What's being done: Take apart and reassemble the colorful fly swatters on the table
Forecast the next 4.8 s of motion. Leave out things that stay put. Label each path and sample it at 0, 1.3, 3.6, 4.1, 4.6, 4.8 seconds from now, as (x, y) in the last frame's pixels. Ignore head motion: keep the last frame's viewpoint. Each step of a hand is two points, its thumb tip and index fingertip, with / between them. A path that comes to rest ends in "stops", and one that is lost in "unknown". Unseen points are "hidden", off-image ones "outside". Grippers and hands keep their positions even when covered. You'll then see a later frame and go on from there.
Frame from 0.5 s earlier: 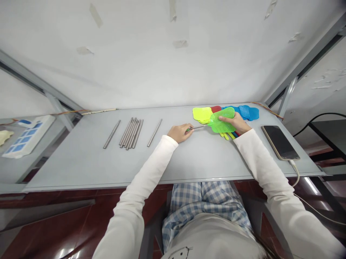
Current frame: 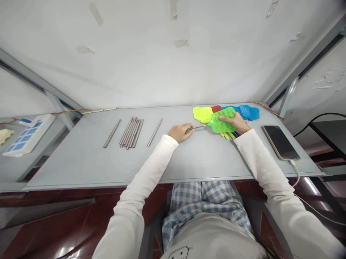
green fly swatter: (208, 124) (187, 121) (97, 137) stops
right hand: (219, 118)/(219, 116) (223, 112)/(221, 114) unknown

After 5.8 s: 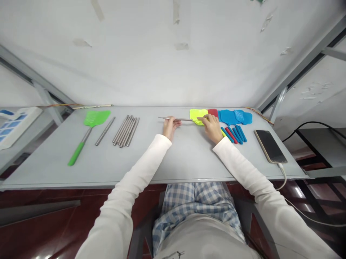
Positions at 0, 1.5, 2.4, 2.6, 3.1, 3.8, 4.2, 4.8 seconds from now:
metal rod: (176, 119) (180, 110) (185, 123) (184, 122) (185, 122) (183, 122) stops
yellow swatter head: (199, 116) (201, 118) (209, 114) (212, 114) (211, 114) (210, 116) stops
yellow handle grip: (200, 121) (172, 122) (163, 129) (161, 128) (161, 128) (160, 127) (158, 128) (157, 127)
left hand: (175, 117)/(173, 118) (181, 116)/(180, 118) (183, 125)/(183, 123) (182, 124)/(181, 122) (182, 125)/(182, 121) (182, 125)/(183, 122) (181, 125)/(180, 126) (180, 124)/(179, 125)
right hand: (207, 124)/(198, 118) (196, 126)/(201, 121) (212, 113)/(214, 112) (215, 112)/(215, 113) (214, 113)/(215, 112) (213, 114)/(214, 113) (213, 118)/(211, 112) (210, 120)/(210, 113)

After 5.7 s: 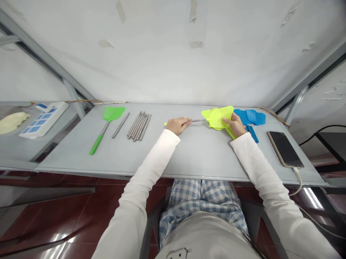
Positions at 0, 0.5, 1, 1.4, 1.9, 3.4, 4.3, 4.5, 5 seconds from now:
metal rod: (192, 121) (193, 123) (194, 123) (195, 123) (195, 122) (105, 128) (114, 128) stops
metal rod: (121, 125) (121, 125) (121, 125) (121, 125) (121, 125) (121, 125) (125, 120) (152, 111) (201, 122)
yellow swatter head: (222, 117) (223, 119) (223, 119) (223, 119) (225, 120) (110, 111) (128, 113) stops
yellow handle grip: (168, 124) (168, 123) (168, 123) (168, 123) (168, 124) hidden (105, 144) stops
left hand: (190, 122)/(190, 120) (191, 123)/(192, 121) (192, 123)/(192, 121) (193, 123)/(193, 121) (194, 123)/(194, 121) (104, 130)/(107, 129) (126, 123)/(126, 123) (155, 116)/(154, 117) (202, 120)/(202, 120)
right hand: (223, 118)/(221, 110) (221, 121)/(220, 115) (220, 122)/(220, 116) (221, 122)/(219, 117) (220, 123)/(220, 117) (222, 121)/(219, 122) (227, 128)/(233, 123) (225, 130)/(231, 129) (236, 122)/(237, 123)

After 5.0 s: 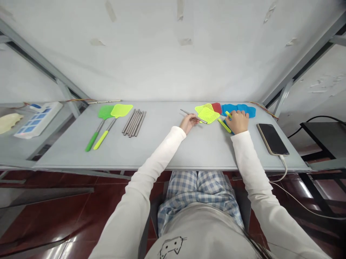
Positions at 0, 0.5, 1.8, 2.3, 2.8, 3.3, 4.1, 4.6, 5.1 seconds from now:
metal rod: (194, 117) (188, 111) (189, 112) (193, 112) (184, 96) (187, 112) stops
yellow swatter head: (208, 114) (208, 114) (208, 114) (208, 114) (205, 112) (213, 108) (216, 106) stops
yellow handle grip: (229, 115) (211, 118) (211, 119) (207, 120) (180, 110) (168, 111) stops
left hand: (195, 115)/(195, 115) (190, 111)/(189, 111) (193, 112)/(192, 112) (204, 118)/(202, 116) (186, 105)/(185, 106) (184, 113)/(185, 112) stops
right hand: (227, 116)/(229, 118) (208, 119)/(207, 116) (210, 120)/(208, 116) (205, 121)/(203, 118) (203, 117)/(212, 107) (216, 108)/(216, 107) (220, 106)/(219, 103) stops

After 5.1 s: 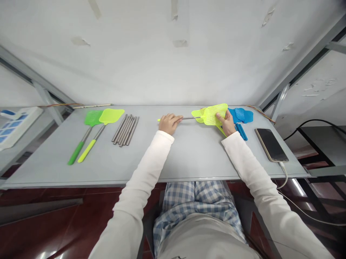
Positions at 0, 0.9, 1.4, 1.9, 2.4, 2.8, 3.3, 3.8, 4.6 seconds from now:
metal rod: (185, 119) (185, 123) (187, 124) (114, 113) (107, 129) stops
metal rod: hidden hidden hidden hidden hidden (125, 123) (152, 129) (181, 116) (184, 121)
yellow swatter head: (215, 114) (213, 117) (214, 117) (122, 85) (116, 113) stops
yellow handle grip: (162, 120) (161, 126) (162, 129) (109, 129) (99, 144) stops
yellow handle grip: (222, 130) (222, 130) (222, 130) (222, 130) (221, 131) (221, 131) (221, 131) (206, 126) (208, 123)
left hand: (181, 119)/(182, 119) (184, 122)/(181, 125) (187, 125)/(183, 125) (114, 123)/(113, 120) (105, 139)/(108, 132) (130, 131)/(130, 128) (152, 132)/(149, 127) (187, 117)/(184, 116) (188, 120)/(183, 120)
right hand: (216, 114)/(217, 109) (209, 119)/(211, 110) (210, 119)/(211, 114) (218, 113)/(210, 117) (210, 118)/(207, 123) (218, 117)/(217, 121) (214, 127)/(218, 126) (202, 126)/(201, 124) (208, 122)/(204, 121)

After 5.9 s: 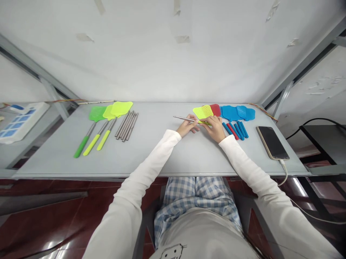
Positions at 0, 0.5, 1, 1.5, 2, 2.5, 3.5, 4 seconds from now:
metal rod: (187, 119) (181, 111) (191, 109) (195, 122) (196, 123) (197, 118) (193, 118) (107, 117)
yellow swatter head: (203, 112) (203, 112) (205, 117) (206, 111) (208, 111) (225, 105) (221, 105) (113, 92)
yellow handle grip: (204, 123) (193, 127) (181, 119) (185, 126) (173, 127) (172, 126) (170, 126) hidden
left hand: (201, 122)/(196, 120) (186, 109)/(188, 118) (186, 117)/(189, 116) (191, 125)/(193, 123) (191, 126)/(193, 123) (191, 122)/(194, 118) (190, 120)/(194, 115) (108, 122)/(107, 118)
right hand: (201, 123)/(200, 122) (209, 118)/(206, 116) (204, 125)/(211, 116) (212, 122)/(215, 113) (212, 120)/(211, 118) (215, 112)/(215, 112) (211, 114)/(207, 116) (205, 120)/(204, 121)

